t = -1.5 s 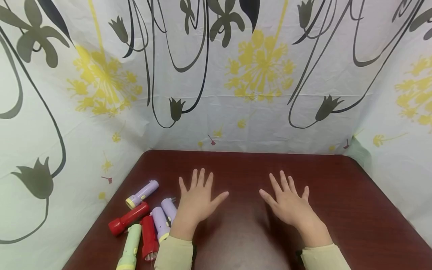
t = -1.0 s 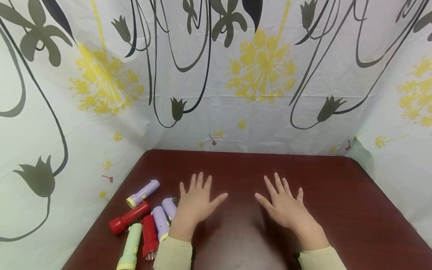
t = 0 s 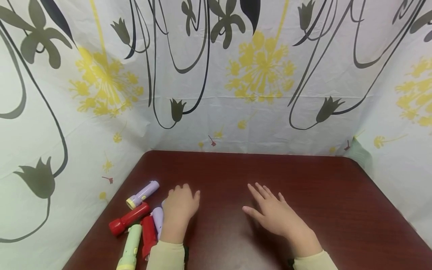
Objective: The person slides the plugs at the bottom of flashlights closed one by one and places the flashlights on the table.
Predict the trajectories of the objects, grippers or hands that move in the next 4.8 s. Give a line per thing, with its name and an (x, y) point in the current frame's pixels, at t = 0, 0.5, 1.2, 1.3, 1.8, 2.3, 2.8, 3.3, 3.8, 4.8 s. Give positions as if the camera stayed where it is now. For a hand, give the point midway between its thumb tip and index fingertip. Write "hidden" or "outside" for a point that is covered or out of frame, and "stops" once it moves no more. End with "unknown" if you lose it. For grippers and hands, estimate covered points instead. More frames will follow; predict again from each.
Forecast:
purple flashlight with yellow rim: hidden hidden hidden hidden (187, 207) (191, 205) (195, 195) (200, 185) (204, 187) (214, 187)
left hand: (198, 195) (193, 206) (191, 203) (191, 202) (195, 207) (198, 204) (203, 188) (209, 180) (215, 181) (225, 182)

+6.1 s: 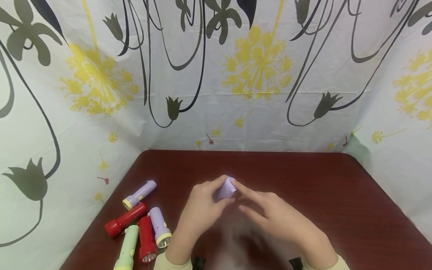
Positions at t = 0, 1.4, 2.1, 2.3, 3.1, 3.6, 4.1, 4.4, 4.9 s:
purple flashlight with yellow rim: (221, 193) (215, 188) (211, 176) (208, 172) (201, 171) (198, 174) stops
left hand: (235, 188) (223, 180) (217, 164) (214, 161) (205, 161) (204, 167) (206, 172) stops
right hand: (240, 196) (249, 195) (249, 196) (249, 197) (250, 200) stops

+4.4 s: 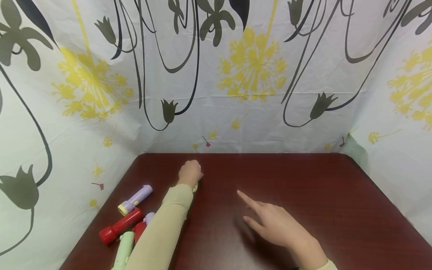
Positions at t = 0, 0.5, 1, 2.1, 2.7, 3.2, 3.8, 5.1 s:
purple flashlight with yellow rim: (149, 218) (149, 218) (149, 218) (149, 218) (158, 239) (162, 244) (167, 238) (212, 212)
left hand: (204, 175) (204, 175) (204, 173) (171, 199) (165, 220) (176, 227) (186, 216) (227, 199)

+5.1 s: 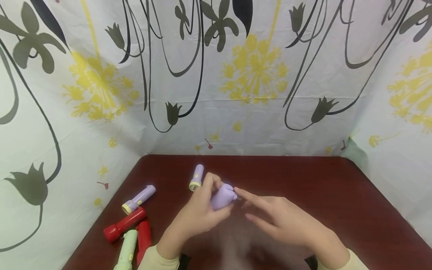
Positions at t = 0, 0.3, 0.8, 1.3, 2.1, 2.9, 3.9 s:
left hand: (229, 198) (232, 197) (235, 195) (235, 193) (238, 195) (241, 197) (245, 201)

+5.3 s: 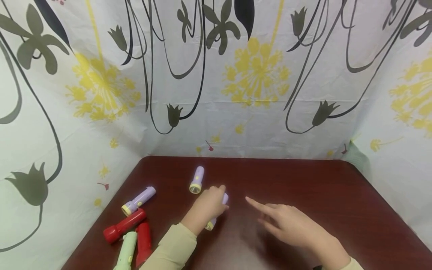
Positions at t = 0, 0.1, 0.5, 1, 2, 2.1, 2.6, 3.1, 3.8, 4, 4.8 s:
purple flashlight with yellow rim: (217, 212) (217, 213) (219, 211) (218, 211) (218, 208) (217, 208) (221, 199) (224, 190) (215, 180) stops
left hand: (230, 201) (230, 201) (231, 200) (230, 200) (225, 214) (225, 216) (229, 206) (233, 195) (223, 183) stops

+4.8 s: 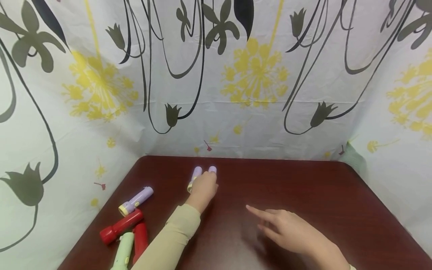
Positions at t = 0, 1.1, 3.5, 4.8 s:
red flashlight: (121, 226) (121, 226) (121, 215) (185, 196)
left hand: (219, 183) (215, 204) (128, 218) (201, 193)

